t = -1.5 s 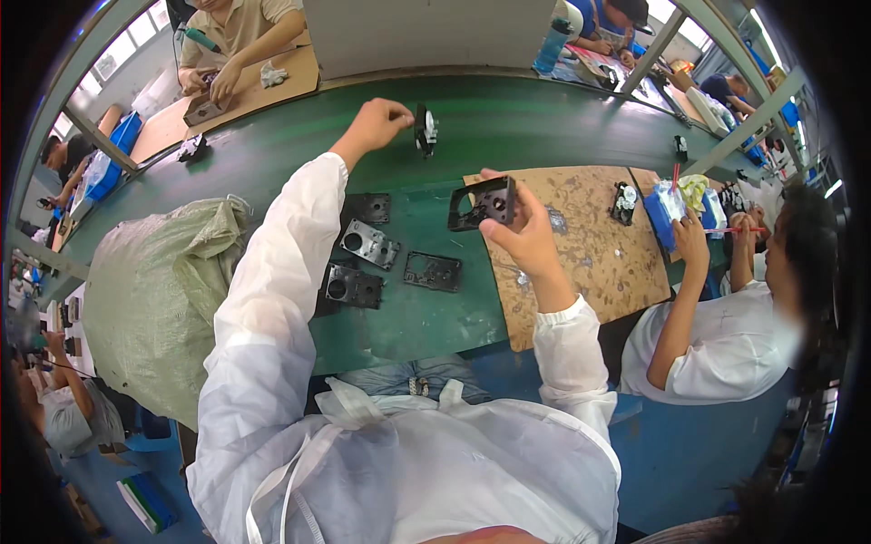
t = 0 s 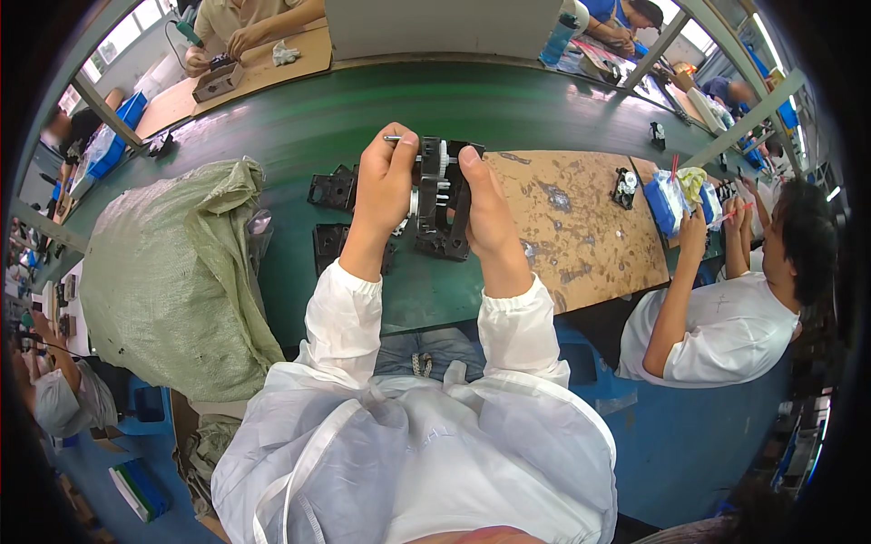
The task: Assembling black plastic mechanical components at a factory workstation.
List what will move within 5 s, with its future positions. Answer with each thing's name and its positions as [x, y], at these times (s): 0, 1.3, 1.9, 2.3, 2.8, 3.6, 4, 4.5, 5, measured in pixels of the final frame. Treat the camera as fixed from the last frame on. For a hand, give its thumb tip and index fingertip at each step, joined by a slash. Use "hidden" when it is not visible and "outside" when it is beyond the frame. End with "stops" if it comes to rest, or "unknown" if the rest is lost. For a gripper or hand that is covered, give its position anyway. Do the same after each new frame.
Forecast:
black plastic housing cover: [460, 199] [408, 129] [373, 127] [369, 115] stops
black gear mechanism with white gears: [429, 190] [427, 142] [382, 137] hidden hidden hidden hidden hidden hidden
black plastic housing cover: [438, 246] [438, 246] [438, 246] [449, 241] [527, 207] [567, 283] [588, 250] [548, 225] [538, 227]
black gear mechanism with white gears: [657, 135] [657, 135] [657, 135] [657, 135] [657, 135] [657, 135] [651, 107] [602, 213] [560, 214]
left hand: [410, 136]/[418, 154] [439, 168]/[425, 134] [391, 157]/[374, 139] [425, 220]/[423, 202] [512, 209]/[512, 185] [508, 124]/[502, 123] [526, 93]/[520, 97] [495, 167]/[502, 175] [497, 176]/[504, 185]
right hand: [466, 150]/[437, 156] [487, 121]/[457, 107] [419, 108]/[405, 112] [428, 112]/[435, 101] [526, 238]/[533, 196] [582, 296]/[580, 260] [593, 266]/[592, 233] [555, 239]/[550, 198] [542, 244]/[538, 202]

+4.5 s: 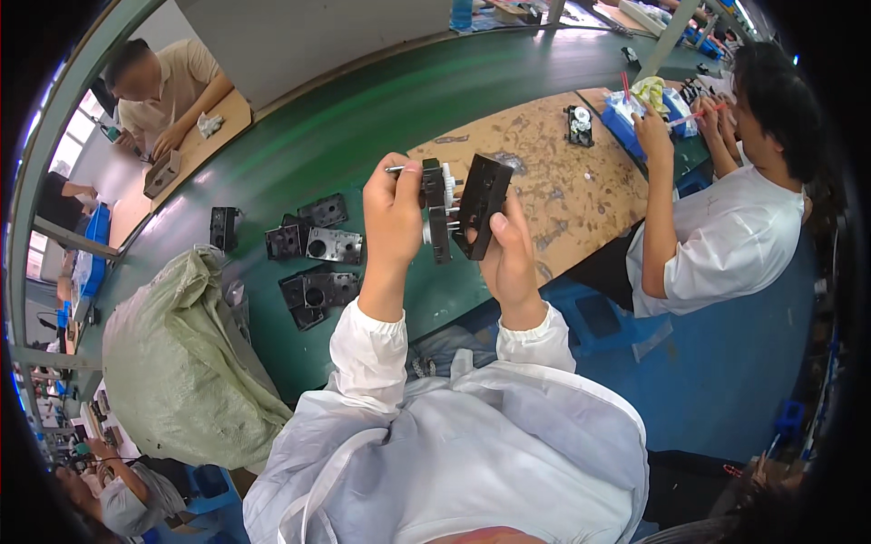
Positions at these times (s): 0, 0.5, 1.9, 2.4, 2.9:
black plastic housing cover: [482, 205] [468, 212] [454, 215] [429, 221] [454, 219]
black gear mechanism with white gears: [437, 209] [421, 221] [406, 220] [404, 221] [437, 211]
left hand: [407, 168]/[419, 171] [411, 175]/[423, 181] [409, 184]/[417, 193] [402, 194]/[410, 191] [453, 253]/[436, 211]
right hand: [495, 218]/[481, 173] [481, 229]/[469, 183] [465, 225]/[452, 192] [445, 236]/[443, 187] [491, 197]/[478, 172]

